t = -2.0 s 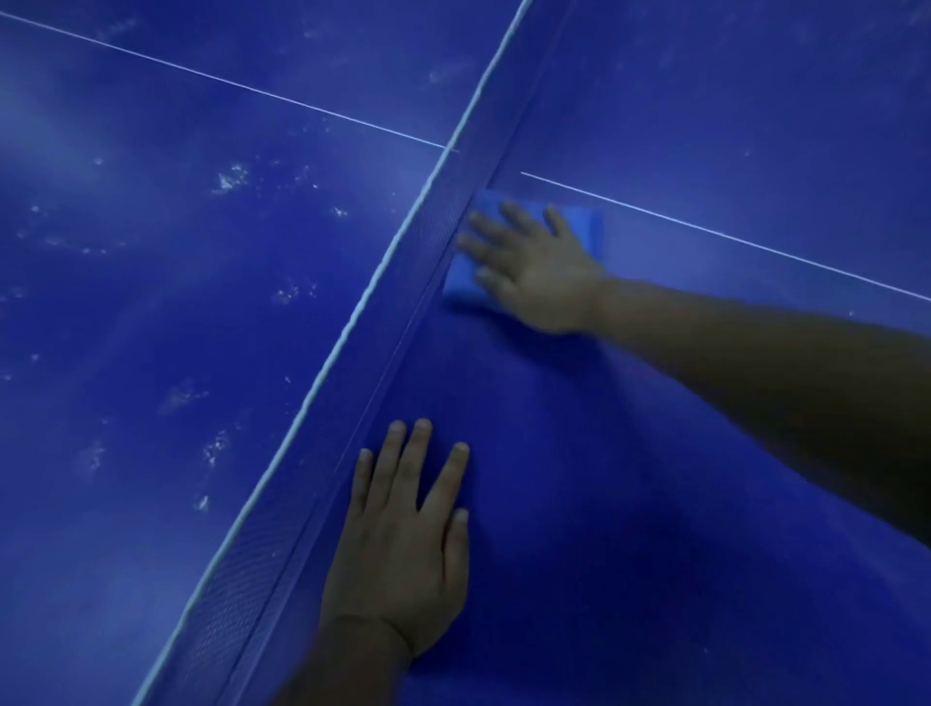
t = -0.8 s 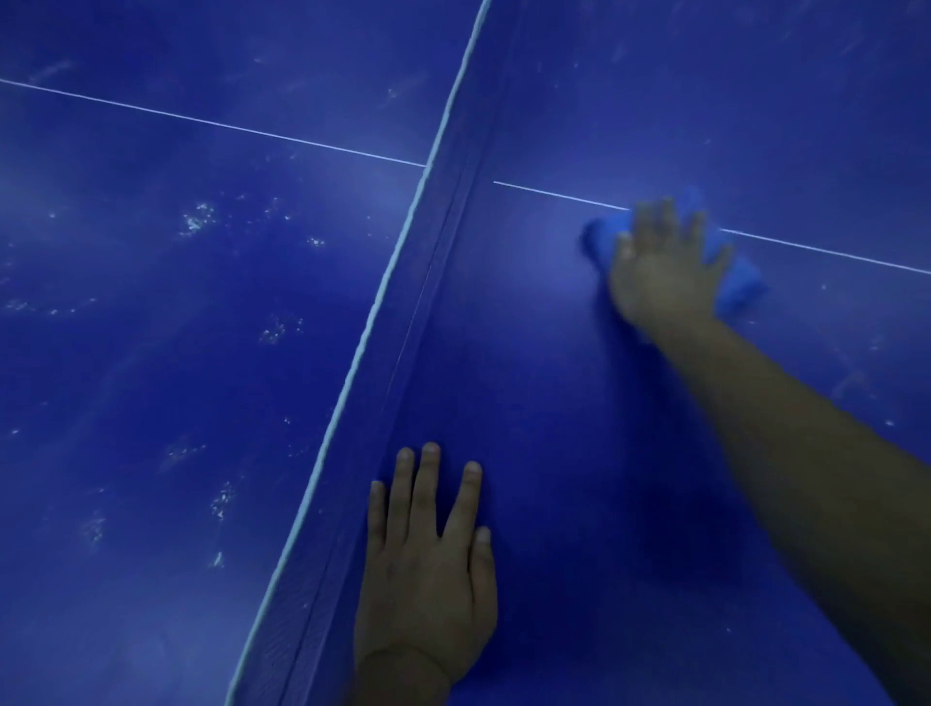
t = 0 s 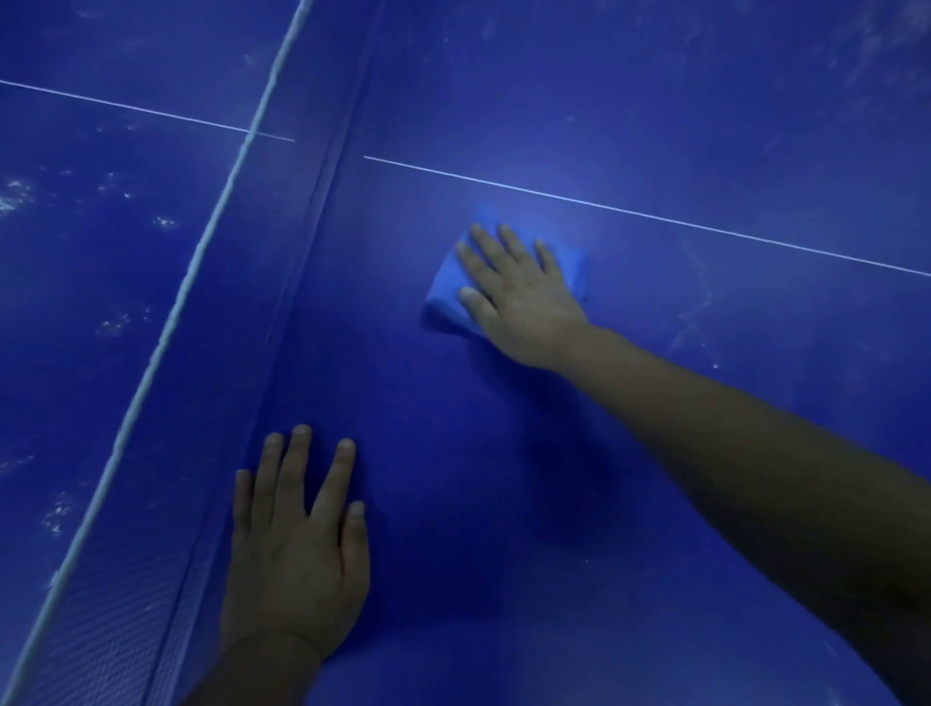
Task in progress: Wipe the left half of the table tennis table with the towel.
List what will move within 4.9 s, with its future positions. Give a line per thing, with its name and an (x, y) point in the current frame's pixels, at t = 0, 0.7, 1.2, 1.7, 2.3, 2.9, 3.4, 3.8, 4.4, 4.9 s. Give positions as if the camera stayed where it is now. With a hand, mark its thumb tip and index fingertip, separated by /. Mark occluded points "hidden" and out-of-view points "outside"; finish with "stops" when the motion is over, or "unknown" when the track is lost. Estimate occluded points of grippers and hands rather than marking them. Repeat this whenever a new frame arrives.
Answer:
folded blue towel: (505, 281) (684, 273) (666, 345) (599, 446) (586, 597) outside outside outside outside (708, 539)
left hand: (354, 505)/(335, 443) (358, 501)/(338, 439) (355, 503)/(338, 441) (353, 501)/(335, 440) (351, 503)/(334, 441) (365, 509)/(338, 437) outside outside outside (562, 583)/(529, 503)
right hand: (469, 293)/(471, 249) (646, 248)/(664, 219) (626, 353)/(619, 306) (560, 479)/(539, 423) (569, 649)/(523, 598) outside/(483, 701) outside outside outside (667, 554)/(637, 486)

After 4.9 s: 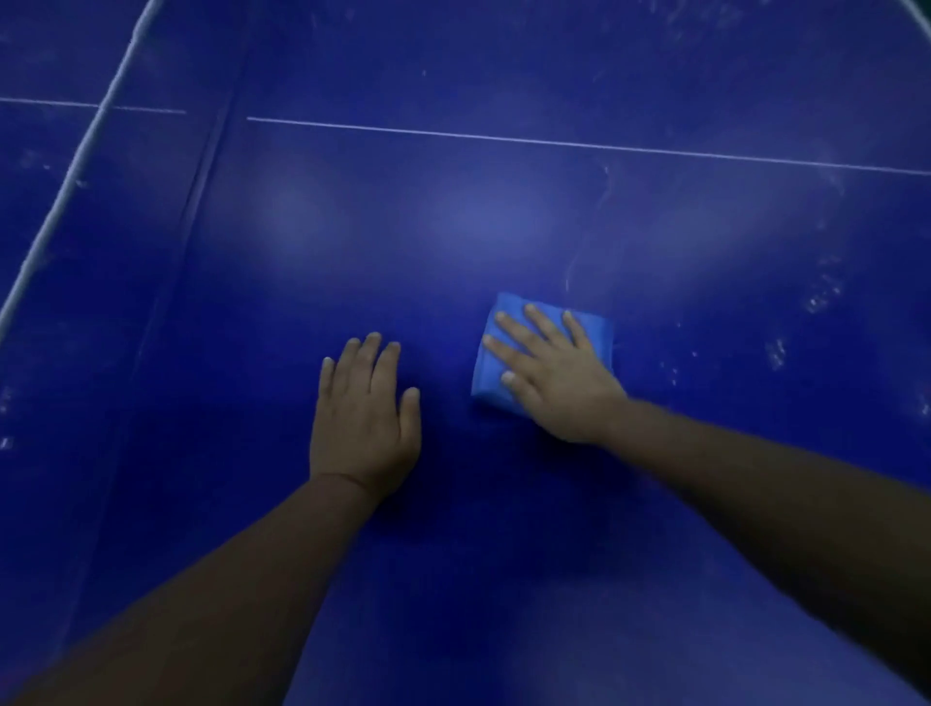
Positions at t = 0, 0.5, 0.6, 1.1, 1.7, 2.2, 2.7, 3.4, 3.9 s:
folded blue towel: (544, 361) (550, 279) (576, 218) (509, 200) (552, 188) (604, 194) (633, 244) (737, 217) (721, 241)
left hand: (409, 388)/(390, 347) (444, 325)/(424, 296) (442, 326)/(423, 298) (442, 329)/(423, 304) (444, 333)/(423, 305) (448, 328)/(423, 299) stops
right hand: (508, 373)/(491, 337) (523, 301)/(499, 277) (548, 222)/(535, 194) (475, 196)/(471, 169) (525, 191)/(515, 170) (579, 201)/(569, 175) (608, 255)/(589, 229) (702, 193)/(711, 172) (682, 222)/(682, 197)

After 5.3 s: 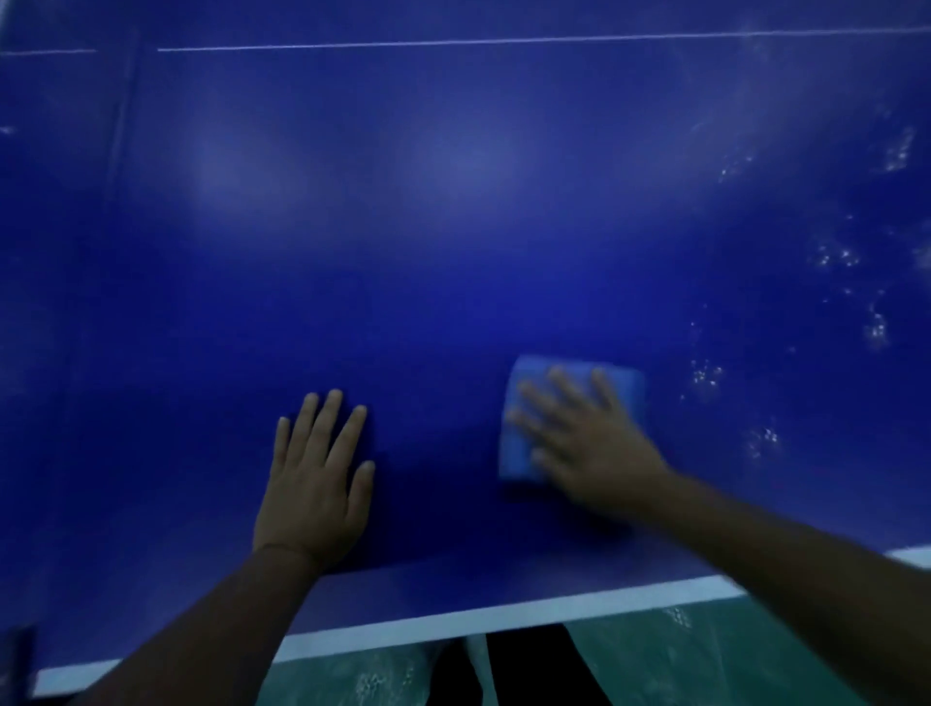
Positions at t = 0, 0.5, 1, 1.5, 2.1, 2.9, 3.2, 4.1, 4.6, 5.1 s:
folded blue towel: (573, 424) (569, 504) (541, 535) (600, 532) (821, 529) (873, 472) (746, 532) (735, 490) (684, 262) (660, 219)
left hand: (372, 455)/(358, 413) (364, 459)/(355, 407) (361, 460)/(352, 408) (365, 462)/(352, 409) (507, 530)/(480, 470) (505, 525)/(479, 469) (504, 524)/(478, 469) (507, 527)/(477, 474) (581, 287)/(546, 259) (577, 236)/(547, 215)
right hand: (536, 449)/(512, 407) (527, 520)/(517, 471) (493, 545)/(491, 491) (553, 539)/(552, 484) (779, 491)/(806, 454) (846, 428)/(882, 410) (701, 528)/(697, 476) (685, 481)/(684, 437) (655, 282)/(628, 253) (642, 249)/(607, 230)

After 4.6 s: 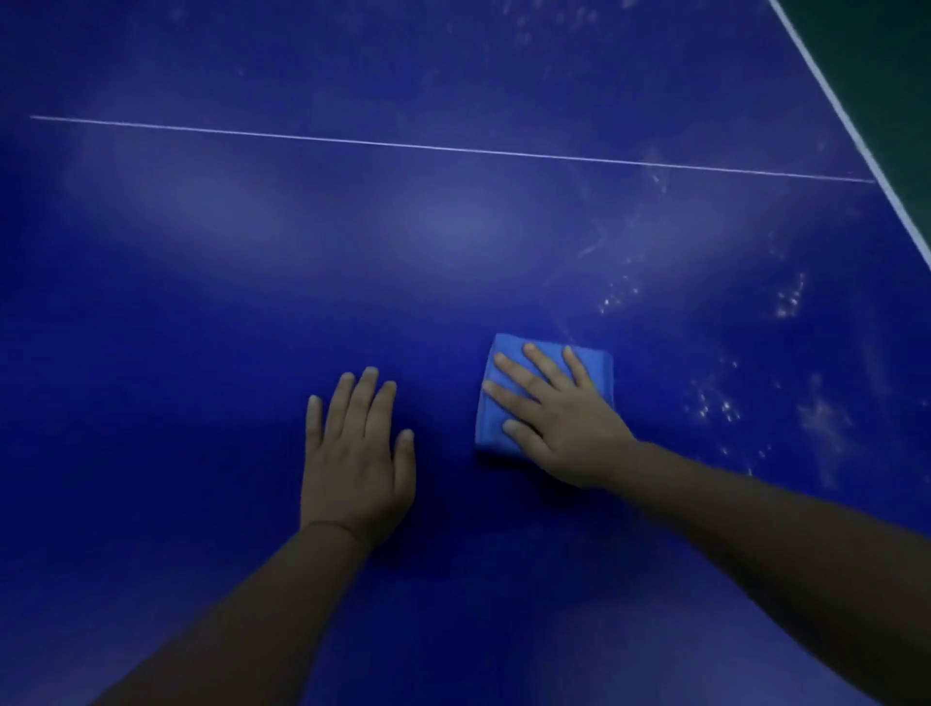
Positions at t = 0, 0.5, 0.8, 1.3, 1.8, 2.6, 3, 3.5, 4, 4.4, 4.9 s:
folded blue towel: (545, 400) (528, 348) (520, 249) (471, 200) (552, 201) (674, 210) (708, 206) (690, 221) (669, 236) (641, 373) (620, 552)
left hand: (404, 431)/(385, 387) (423, 364)/(407, 332) (423, 365)/(407, 334) (423, 371)/(407, 337) (424, 368)/(406, 336) (426, 365)/(406, 337) (426, 365)/(406, 336) (425, 365)/(405, 335) (424, 366)/(404, 333) (427, 366)/(406, 332) (444, 375)/(407, 330)
right hand: (510, 421)/(491, 382) (502, 381)/(473, 353) (491, 256)/(477, 228) (438, 201)/(432, 175) (523, 202)/(521, 179) (645, 190)/(655, 171) (676, 184)/(684, 164) (659, 207)/(660, 183) (637, 230)/(630, 201) (612, 402)/(581, 368) (589, 593)/(551, 546)

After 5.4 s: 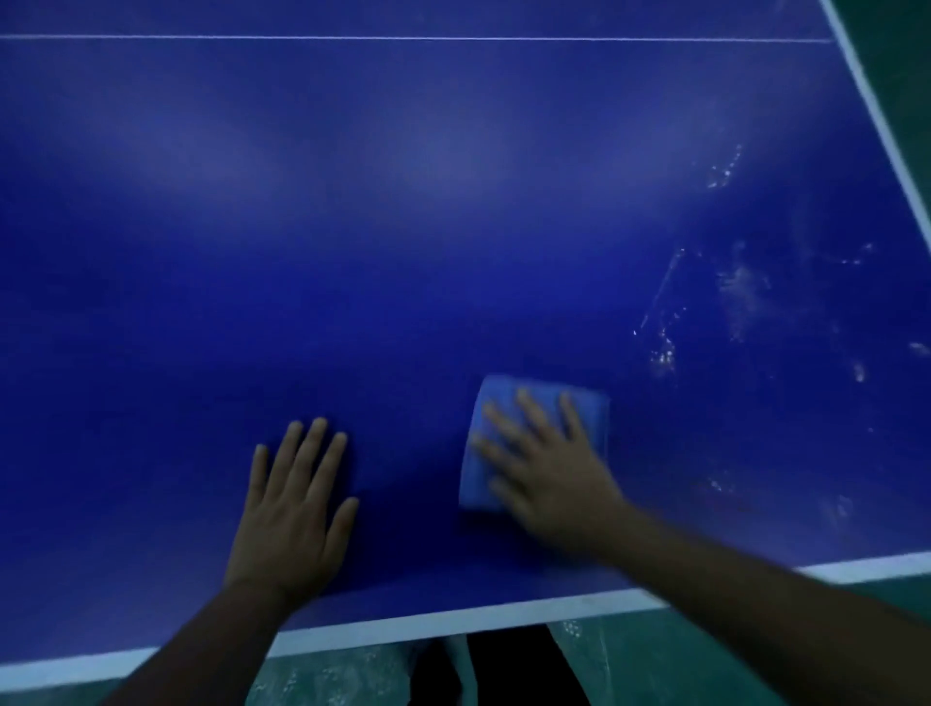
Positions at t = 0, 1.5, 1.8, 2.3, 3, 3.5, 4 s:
folded blue towel: (534, 448) (624, 534) (761, 528) (667, 433) (727, 505) (641, 418) (656, 140)
left hand: (355, 486)/(337, 439) (342, 495)/(335, 437) (343, 494)/(336, 438) (343, 494)/(336, 436) (344, 496)/(334, 437) (451, 444)/(432, 405) (542, 226)/(506, 196)
right hand: (494, 473)/(478, 429) (580, 518)/(594, 470) (721, 492)/(747, 454) (629, 416)/(646, 376) (687, 467)/(716, 432) (602, 440)/(585, 400) (632, 149)/(615, 124)

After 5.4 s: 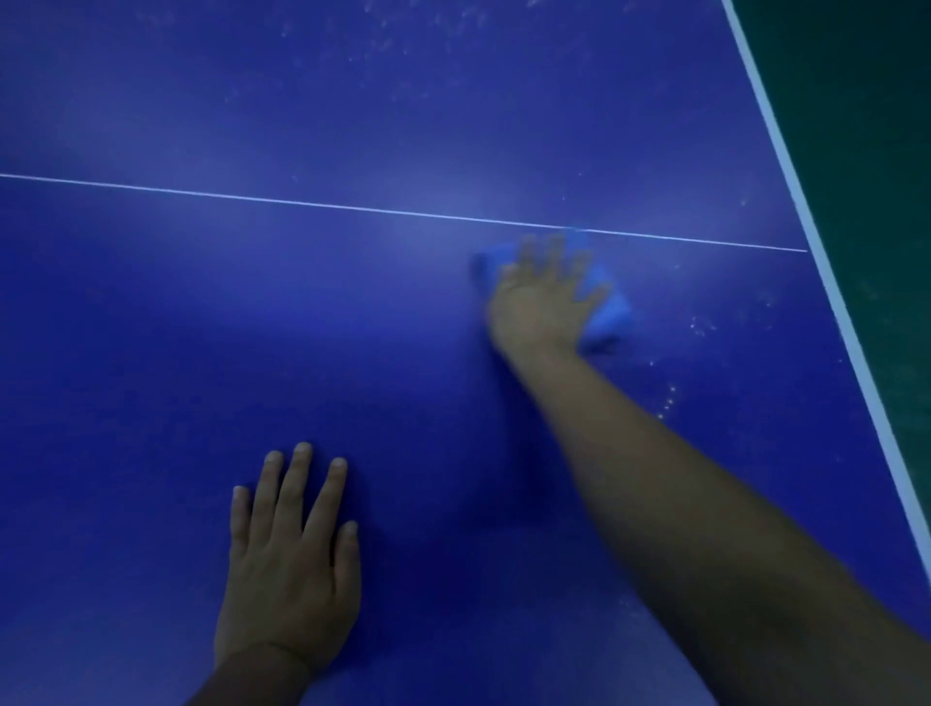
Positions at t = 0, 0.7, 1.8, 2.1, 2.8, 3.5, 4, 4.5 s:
folded blue towel: (551, 291) (673, 285) (620, 460) (672, 342) outside (686, 602) outside outside
left hand: (349, 523)/(335, 465) (351, 523)/(335, 463) (356, 521)/(335, 460) (355, 523)/(334, 458) (361, 553)/(330, 467) outside outside outside
right hand: (515, 268)/(535, 237) (637, 257)/(650, 226) (574, 489)/(551, 438) (633, 335)/(631, 292) outside/(507, 694) (631, 592)/(629, 521) (625, 705)/(631, 624) outside

